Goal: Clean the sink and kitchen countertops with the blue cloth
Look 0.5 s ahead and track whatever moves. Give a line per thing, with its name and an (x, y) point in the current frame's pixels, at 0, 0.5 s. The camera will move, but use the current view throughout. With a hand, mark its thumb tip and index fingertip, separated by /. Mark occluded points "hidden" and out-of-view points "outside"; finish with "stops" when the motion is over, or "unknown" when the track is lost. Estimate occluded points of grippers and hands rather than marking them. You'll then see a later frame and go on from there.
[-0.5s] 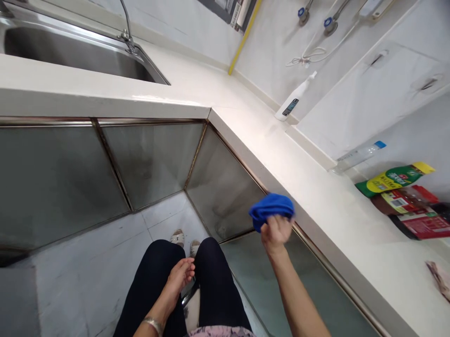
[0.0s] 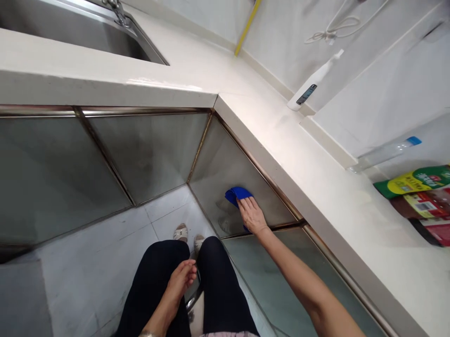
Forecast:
blue cloth: (238, 196) (219, 206)
right hand: (242, 212)/(237, 199) (223, 222)/(217, 213)

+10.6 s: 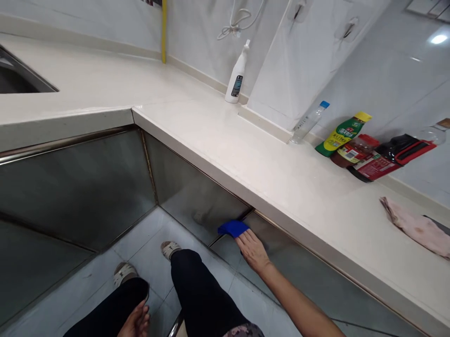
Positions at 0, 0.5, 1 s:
blue cloth: (233, 228) (220, 241) (254, 224)
right hand: (240, 246)/(232, 238) (226, 248)/(222, 247) (257, 237)/(252, 224)

